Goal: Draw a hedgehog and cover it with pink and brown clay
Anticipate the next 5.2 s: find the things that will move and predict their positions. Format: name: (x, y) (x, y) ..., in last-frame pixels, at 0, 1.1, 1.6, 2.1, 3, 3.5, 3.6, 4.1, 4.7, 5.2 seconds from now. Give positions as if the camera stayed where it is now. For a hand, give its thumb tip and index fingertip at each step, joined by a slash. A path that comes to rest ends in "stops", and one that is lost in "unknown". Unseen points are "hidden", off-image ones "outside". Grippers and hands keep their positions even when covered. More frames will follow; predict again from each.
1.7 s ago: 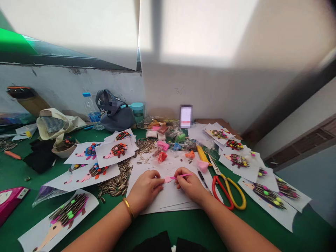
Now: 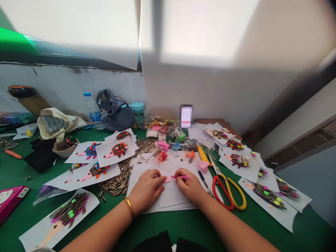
pink clay sculpting tool: (180, 177) (179, 178) (179, 178) (179, 178) (179, 178) (179, 177) (179, 177) (180, 175) (179, 185) (178, 186)
right hand: (178, 178)/(175, 179) (178, 179)/(174, 181) (178, 179)/(174, 181) (178, 179)/(174, 181) (177, 179)/(172, 178) (177, 179)/(172, 177) (177, 178)/(173, 176) (177, 177)/(174, 174) (179, 185)/(174, 185) (180, 187)/(175, 186)

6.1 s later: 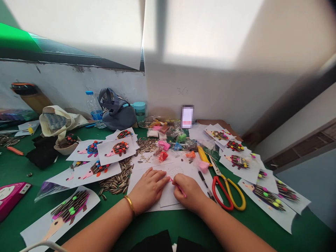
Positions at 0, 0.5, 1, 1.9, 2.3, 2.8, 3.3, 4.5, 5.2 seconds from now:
pink clay sculpting tool: (179, 187) (184, 177) (179, 176) (174, 178) (163, 188) (167, 187) (176, 179) (167, 179) (167, 179)
flat pink clay piece: (171, 180) (168, 183) (169, 186) (161, 185) (160, 185) (160, 184) (161, 181) stops
left hand: (163, 187)/(171, 179) (162, 188)/(168, 175) (164, 192)/(169, 178) (166, 197)/(168, 169) (161, 198)/(161, 178) (159, 191)/(166, 171) (151, 175)/(155, 167) (163, 192)/(165, 175) (162, 192)/(164, 174)
right hand: (180, 188)/(175, 187) (182, 174)/(179, 172) (177, 176)/(173, 173) (179, 184)/(173, 180) (173, 192)/(165, 189) (175, 190)/(168, 187) (180, 194)/(173, 187) (169, 180)/(167, 181) (171, 178)/(169, 180)

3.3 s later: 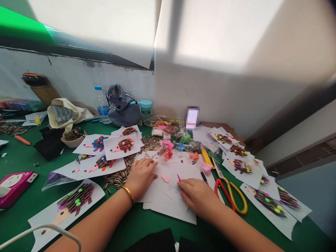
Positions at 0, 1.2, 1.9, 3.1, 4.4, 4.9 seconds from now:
pink clay sculpting tool: (180, 178) (174, 175) (173, 175) (171, 174) (176, 171) (171, 169)
left hand: (155, 173)/(160, 165) (166, 190)/(168, 173) (165, 190)/(168, 173) (165, 189)/(167, 173) (164, 186)/(164, 176) (163, 186)/(166, 159)
right hand: (183, 193)/(176, 186) (172, 179)/(170, 180) (174, 177)/(172, 179) (170, 177)/(168, 179) (174, 174)/(172, 175) (168, 171)/(168, 172)

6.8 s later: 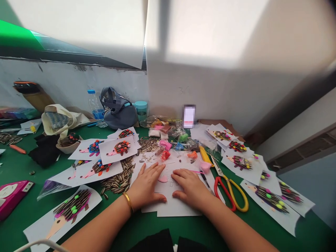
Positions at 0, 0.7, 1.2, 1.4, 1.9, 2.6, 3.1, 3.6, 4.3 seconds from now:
right hand: (173, 194)/(171, 176) (168, 190)/(164, 184) (168, 191)/(163, 186) (169, 188)/(163, 183) (170, 187)/(165, 182) (171, 185)/(165, 180) (172, 184)/(165, 179) (172, 185)/(165, 180) (172, 187)/(164, 183)

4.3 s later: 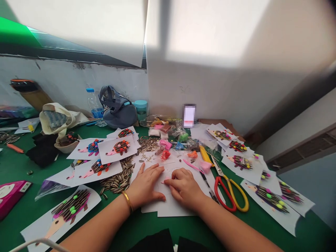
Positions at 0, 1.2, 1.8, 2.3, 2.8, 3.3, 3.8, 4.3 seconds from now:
white paper with hedgehog outline: (175, 189) (174, 181) (174, 177) (175, 177) stops
left hand: (165, 202)/(166, 171) (166, 198)/(166, 169) (167, 195)/(169, 179) (167, 193)/(169, 176) (167, 195)/(169, 170) (171, 181)/(170, 186) (175, 179)/(172, 185) (176, 178)/(174, 184)
right hand: (172, 187)/(164, 183) (181, 175)/(178, 172) (180, 177)/(177, 173) (181, 173)/(178, 169) (182, 159)/(181, 159) (170, 183)/(169, 182) (173, 184)/(170, 182) (176, 181)/(172, 181)

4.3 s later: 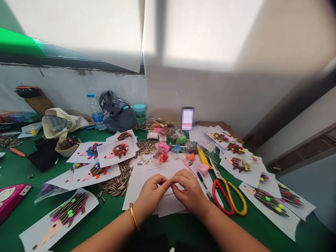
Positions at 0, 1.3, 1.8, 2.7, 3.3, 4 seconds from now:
tiny pink clay bit: hidden (168, 185) (167, 183) (166, 181) (160, 179) hidden
left hand: (173, 181)/(171, 187) (169, 188)/(168, 187) (168, 188)/(169, 186) (166, 182)/(164, 184) (162, 179)/(162, 186) (163, 179)/(166, 178)
right hand: (173, 184)/(169, 184) (170, 185)/(167, 190) (168, 186)/(167, 192) (175, 175)/(175, 173) (177, 173)/(176, 176) (177, 173)/(176, 177)

